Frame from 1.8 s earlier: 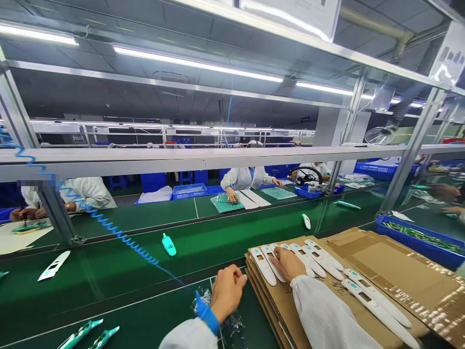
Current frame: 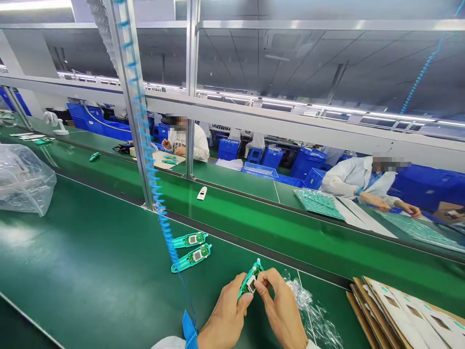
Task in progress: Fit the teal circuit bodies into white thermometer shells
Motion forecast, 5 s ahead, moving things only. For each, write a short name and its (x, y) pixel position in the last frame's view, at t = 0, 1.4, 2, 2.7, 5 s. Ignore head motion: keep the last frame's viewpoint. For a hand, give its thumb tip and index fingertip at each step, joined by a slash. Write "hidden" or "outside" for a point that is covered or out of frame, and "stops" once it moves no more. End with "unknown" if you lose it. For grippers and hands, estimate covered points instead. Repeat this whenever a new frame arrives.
teal circuit body: (251, 279) (182, 218) (209, 242) (295, 303) (248, 202)
white thermometer shell: (202, 193) (215, 203) (232, 270) outside (248, 201)
left hand: (252, 292)/(251, 278) (214, 239)/(218, 240) (233, 263)/(233, 266) (256, 300)/(254, 296) (230, 216)/(226, 218)
right hand: (257, 277)/(258, 289) (228, 209)/(228, 208) (269, 279)/(258, 266) (285, 341)/(266, 305) (268, 272)/(263, 269)

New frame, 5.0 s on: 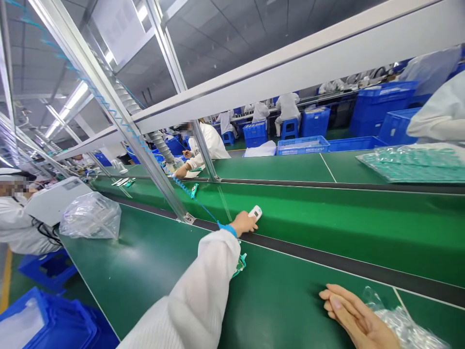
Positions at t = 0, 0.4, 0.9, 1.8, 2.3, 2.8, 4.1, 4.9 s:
teal circuit body: (254, 215) (305, 246) stops
white thermometer shell: (255, 213) (305, 246) stops
teal circuit body: (220, 251) (220, 251) (251, 271) (292, 328) outside outside outside outside
left hand: (261, 217)/(259, 220) (231, 232)/(229, 228) (245, 276)/(247, 286) (297, 344)/(299, 341) outside outside outside outside
right hand: (333, 298)/(327, 286) (338, 297)/(329, 286) (309, 319)/(304, 302) outside outside outside outside outside

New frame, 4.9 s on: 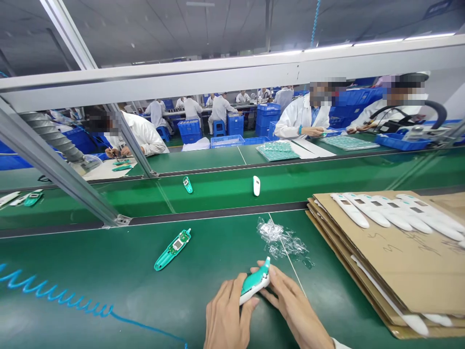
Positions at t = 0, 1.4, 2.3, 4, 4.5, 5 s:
teal circuit body: (255, 279) (251, 275) (241, 179) (300, 174) stops
white thermometer shell: (256, 288) (254, 281) (241, 178) (300, 174) stops
teal circuit body: (187, 184) (187, 184) (187, 184) (234, 273) (236, 274) (248, 273)
white thermometer shell: (350, 209) (350, 209) (350, 209) (344, 202) (307, 222) (257, 267)
left hand: (252, 296)/(248, 275) (251, 294)/(248, 274) (212, 235)/(215, 231) (239, 275)/(239, 273) (236, 269)/(244, 267) (249, 283)/(246, 264)
right hand: (270, 265)/(257, 262) (264, 264)/(253, 256) (233, 182)/(235, 179) (327, 215)/(325, 211) (299, 214)/(304, 222) (255, 270)/(248, 259)

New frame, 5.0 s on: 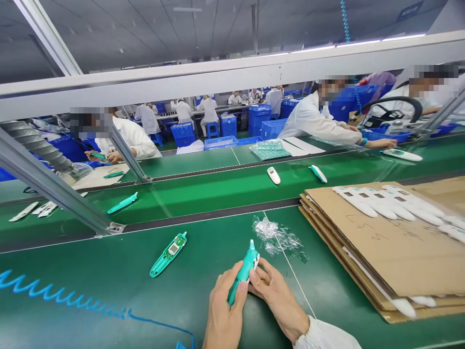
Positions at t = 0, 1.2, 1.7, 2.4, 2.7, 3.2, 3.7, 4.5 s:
teal circuit body: (244, 272) (249, 296) (232, 266) (219, 178) (306, 172) stops
white thermometer shell: (254, 266) (252, 293) (239, 267) (220, 178) (306, 172) stops
teal circuit body: (122, 204) (122, 204) (122, 204) (122, 204) (122, 204) (122, 204) (180, 185) (231, 247)
left hand: (246, 282)/(243, 263) (259, 296)/(252, 279) (250, 262)/(257, 266) (220, 238)/(224, 239) (220, 239)/(224, 239) (190, 205)/(190, 203) (188, 196)/(184, 196) (237, 262)/(243, 274)
right hand: (251, 269)/(244, 258) (263, 270)/(250, 263) (252, 274)/(245, 257) (243, 183)/(245, 185) (251, 205)/(254, 199) unknown

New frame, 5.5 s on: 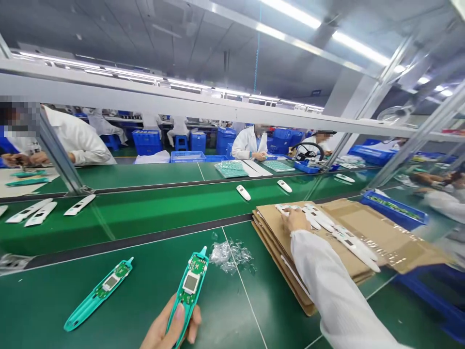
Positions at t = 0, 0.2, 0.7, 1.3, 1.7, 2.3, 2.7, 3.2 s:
teal circuit body: hidden hidden (183, 290) (195, 288) (204, 305) (208, 303) stops
white thermometer shell: (285, 210) (284, 211) (225, 294) (211, 311) (215, 310) (215, 316) (215, 316) (212, 309)
right hand: (283, 214)/(282, 213) (277, 210)/(281, 214) (236, 270)/(218, 265) (221, 294)/(215, 275) (212, 302)/(210, 286) (227, 282)/(215, 276) (225, 285)/(214, 288) (227, 284)/(214, 283)

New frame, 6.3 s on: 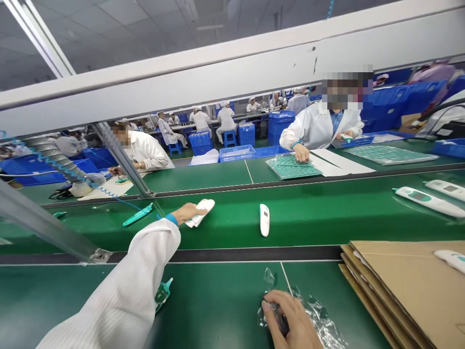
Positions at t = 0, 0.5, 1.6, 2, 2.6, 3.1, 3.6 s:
teal circuit body: (163, 294) (163, 294) (163, 294) (163, 294) (193, 328) outside outside
bunch of white thermometer shells: (199, 212) hidden outside hidden hidden hidden hidden
left hand: (210, 214)/(204, 217) outside outside/(154, 340) outside outside outside outside

